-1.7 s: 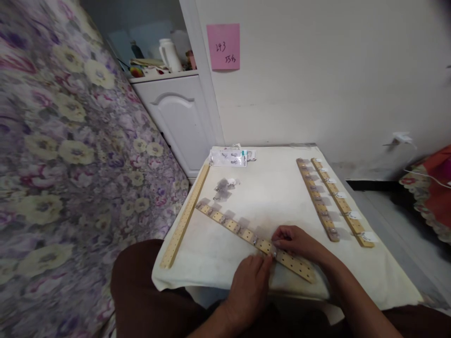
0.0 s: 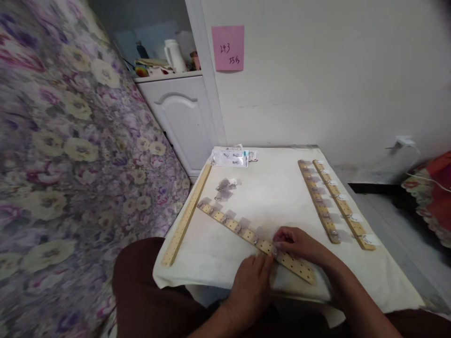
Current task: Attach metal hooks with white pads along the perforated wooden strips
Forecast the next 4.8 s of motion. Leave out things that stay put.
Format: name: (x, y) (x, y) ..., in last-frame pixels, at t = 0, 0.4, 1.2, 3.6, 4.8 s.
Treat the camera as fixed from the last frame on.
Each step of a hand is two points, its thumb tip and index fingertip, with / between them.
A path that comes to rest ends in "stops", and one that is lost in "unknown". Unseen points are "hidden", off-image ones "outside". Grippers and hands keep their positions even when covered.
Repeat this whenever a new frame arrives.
perforated wooden strip with a row of hooks: (251, 238) (251, 238) (250, 237) (267, 212) (266, 215)
metal hook with translucent pad: (274, 251) (275, 251) (275, 228) stops
left hand: (263, 279)/(273, 256) (262, 277)/(273, 256) (259, 274)/(272, 254) (230, 243)/(237, 239) (241, 233)/(244, 238)
right hand: (277, 246)/(276, 245) (277, 252)/(276, 244) (283, 242)/(281, 234) (274, 244)/(284, 242) (279, 247)/(279, 241)

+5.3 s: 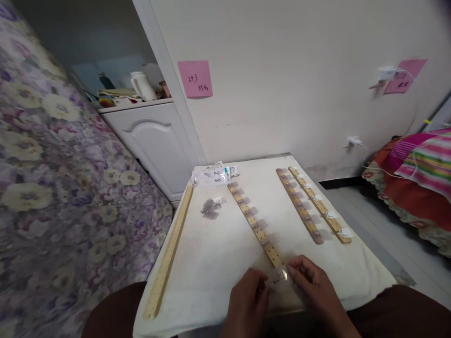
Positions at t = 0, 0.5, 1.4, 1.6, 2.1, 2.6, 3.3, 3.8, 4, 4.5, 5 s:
metal hook with translucent pad: (281, 276) (277, 258) (276, 250) (276, 250) (276, 250) (276, 250) (276, 248) (275, 250) (276, 250) (277, 252) (277, 260)
left hand: (265, 289)/(267, 286) (267, 277)/(269, 266) (271, 269)/(272, 267) (271, 270)/(272, 268) (271, 268)/(273, 267) (272, 268)/(274, 267) (269, 272)/(275, 263) (268, 271)/(276, 265) (269, 270)/(275, 265) stops
right hand: (288, 268)/(290, 274) (284, 252)/(283, 258) (285, 250)/(283, 256) (285, 250)/(284, 256) (286, 251)/(284, 256) (287, 250)/(285, 256) (287, 251)/(285, 256) (287, 251)/(286, 256) (288, 254)/(287, 253) (281, 257)/(285, 251) (281, 258)/(284, 248)

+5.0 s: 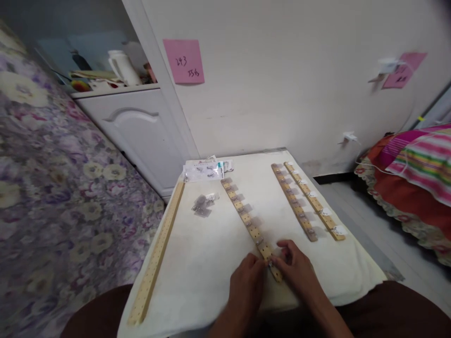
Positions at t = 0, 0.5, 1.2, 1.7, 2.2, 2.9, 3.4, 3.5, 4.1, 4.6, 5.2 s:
perforated wooden strip with a row of hooks: (249, 224) (247, 223) (247, 223) (259, 213) (273, 198) (273, 197) (274, 199) (274, 200) (275, 207) stops
pale perforated wooden strip: (161, 242) (161, 242) (161, 242) (161, 242) (161, 242) (161, 242) (161, 242) (161, 242) (161, 242) (151, 253) (162, 267)
left hand: (262, 269)/(269, 269) (255, 269)/(263, 264) (252, 255)/(248, 243) (268, 234)/(270, 228) (282, 216)/(284, 211) (275, 221)/(273, 218) (259, 240)/(257, 231) (254, 245)/(253, 235) (173, 267)/(177, 255) (153, 266)/(154, 258) (184, 277)/(174, 267)
right hand: (274, 257)/(278, 247) (284, 273)/(289, 272) (274, 271)/(282, 276) (281, 261)/(289, 265) (281, 237)/(291, 243) (286, 237)/(293, 241) (287, 240)/(293, 242) (287, 240)/(294, 242) (270, 271)/(272, 262) (257, 271)/(256, 267) unknown

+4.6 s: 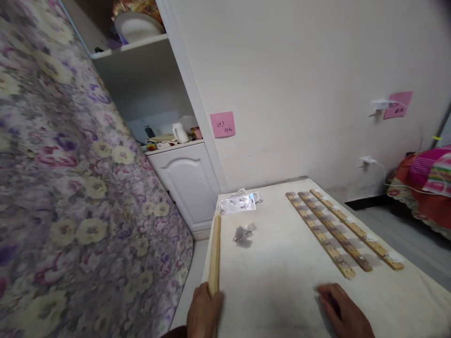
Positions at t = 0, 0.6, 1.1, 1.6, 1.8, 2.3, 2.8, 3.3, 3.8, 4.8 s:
pale perforated wooden strip: (214, 277) (228, 291) (261, 310) (280, 296) (282, 296) (280, 295) (264, 285) (249, 282) (251, 284) (258, 286)
left hand: (215, 292)/(213, 285) (247, 302)/(232, 294) (240, 293)/(238, 293) (263, 305)/(264, 317) (227, 291)/(228, 291) (213, 280)/(219, 282) (217, 266)/(217, 275) (216, 269)/(220, 274) (216, 272)/(220, 275) (220, 289)/(225, 282)

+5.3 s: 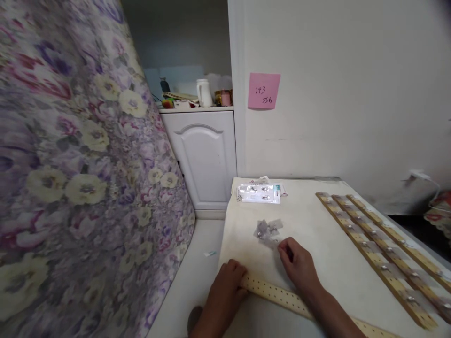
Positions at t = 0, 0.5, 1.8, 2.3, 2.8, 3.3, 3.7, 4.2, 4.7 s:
pale perforated wooden strip: (300, 306) (276, 302) stops
metal hook with translucent pad: (276, 246) (252, 268) (246, 270) (235, 269) (237, 277) (241, 273) stops
left hand: (241, 292)/(249, 277) (247, 268)/(246, 255) (248, 276)/(247, 264) (218, 282)/(220, 272) (239, 299)/(240, 282) (239, 292)/(242, 282) (238, 288)/(242, 283) stops
right hand: (282, 250)/(282, 254) (259, 278)/(255, 285) (257, 264)/(256, 258) (243, 262)/(239, 260) (249, 269)/(243, 267) (249, 268)/(243, 267) (250, 267)/(243, 266) (247, 270)/(243, 266) (246, 276)/(244, 268)

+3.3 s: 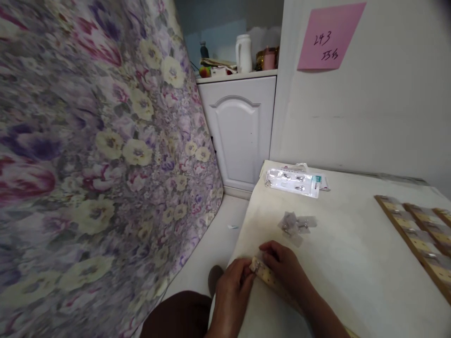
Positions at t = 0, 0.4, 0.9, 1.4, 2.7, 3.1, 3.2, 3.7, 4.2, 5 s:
pale perforated wooden strip: (292, 301) (292, 301) (292, 301) (292, 301) (309, 310) (331, 332) (329, 326) (309, 306) stops
metal hook with translucent pad: (256, 264) (258, 264) (257, 264) (256, 264) (260, 242) stops
metal hook with translucent pad: hidden hidden hidden hidden (294, 238) (294, 238) (294, 238) (294, 238) (287, 228) (290, 230)
left hand: (252, 275)/(257, 267) (252, 270)/(257, 267) (252, 271)/(256, 269) (253, 270)/(256, 269) (249, 272)/(255, 267) (249, 267)/(254, 260) (249, 264)/(252, 252) (250, 260)/(253, 249) (252, 261)/(257, 256) (255, 263)/(261, 259)
right hand: (267, 255)/(260, 251) (267, 255)/(261, 250) (264, 256)/(261, 251) (262, 262)/(261, 252) (314, 309)/(306, 283) unknown

